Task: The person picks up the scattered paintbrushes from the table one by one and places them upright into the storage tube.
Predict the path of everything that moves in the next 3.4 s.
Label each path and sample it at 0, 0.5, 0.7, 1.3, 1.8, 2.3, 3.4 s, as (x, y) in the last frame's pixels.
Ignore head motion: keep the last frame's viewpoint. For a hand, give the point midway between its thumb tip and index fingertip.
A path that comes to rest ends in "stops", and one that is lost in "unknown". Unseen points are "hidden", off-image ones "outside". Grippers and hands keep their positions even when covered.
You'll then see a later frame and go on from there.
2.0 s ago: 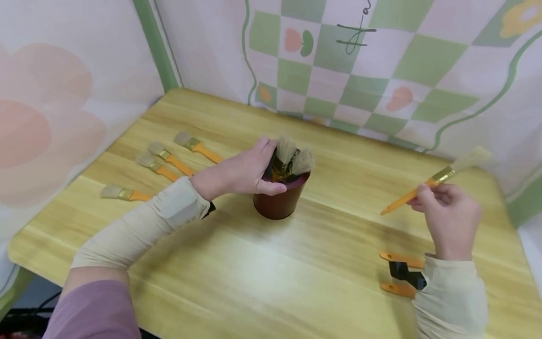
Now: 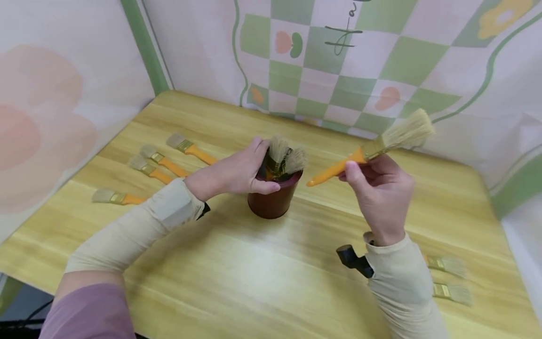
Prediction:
orange-handled paintbrush: (368, 152) (322, 149) (309, 151) (292, 153) (284, 157) (274, 164) (279, 172)
right hand: (359, 159) (318, 155) (309, 159) (298, 165) (296, 172) (292, 168) unknown

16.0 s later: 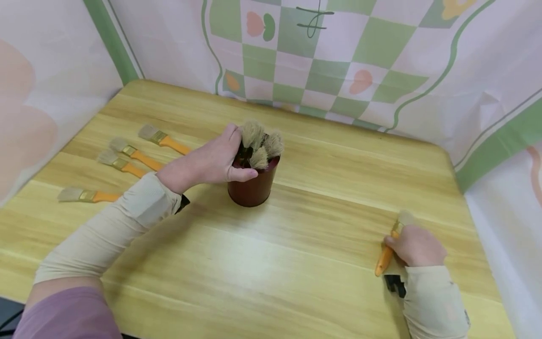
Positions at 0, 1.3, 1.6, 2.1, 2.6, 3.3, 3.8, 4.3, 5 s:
orange-handled paintbrush: (392, 243) (394, 194) (378, 173) (330, 157) (272, 144) (258, 118) (247, 127) (245, 131) (247, 137)
right hand: (404, 247) (398, 204) (384, 186) (334, 174) (278, 164) (264, 140) (258, 141) (256, 143) (258, 147)

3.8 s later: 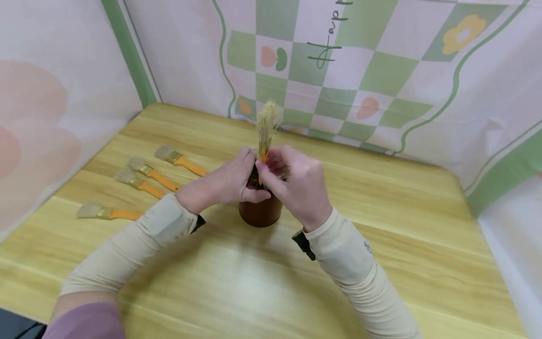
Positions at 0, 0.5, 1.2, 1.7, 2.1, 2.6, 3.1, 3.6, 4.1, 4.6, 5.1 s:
orange-handled paintbrush: (264, 151) (262, 153) (263, 159) (264, 170) (263, 172) (266, 177) stops
left hand: (277, 175) (277, 177) (278, 174) (275, 181) (277, 177) (276, 177) (276, 173) (276, 174) (281, 174) (282, 178) (259, 143)
right hand: (272, 162) (270, 164) (271, 167) (276, 165) (269, 173) (276, 175) (300, 175) (304, 182) (284, 179) (281, 175) (280, 175)

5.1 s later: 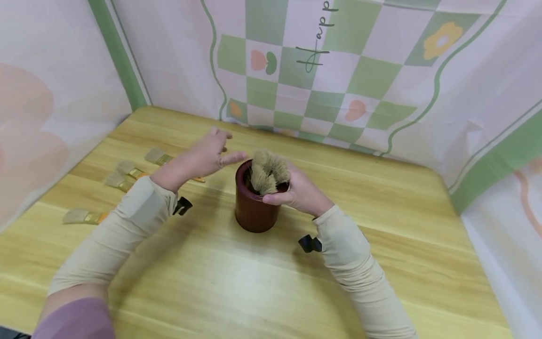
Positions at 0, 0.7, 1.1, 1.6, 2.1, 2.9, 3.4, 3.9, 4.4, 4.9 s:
orange-handled paintbrush: (169, 162) (169, 162) (169, 162) (173, 168) (175, 169) (180, 153) (214, 133) (247, 136) (259, 127) (261, 148)
left hand: (250, 144) (189, 150) (183, 150) (183, 157) (185, 158) (189, 146) (225, 141) (255, 136) (261, 129) (261, 148)

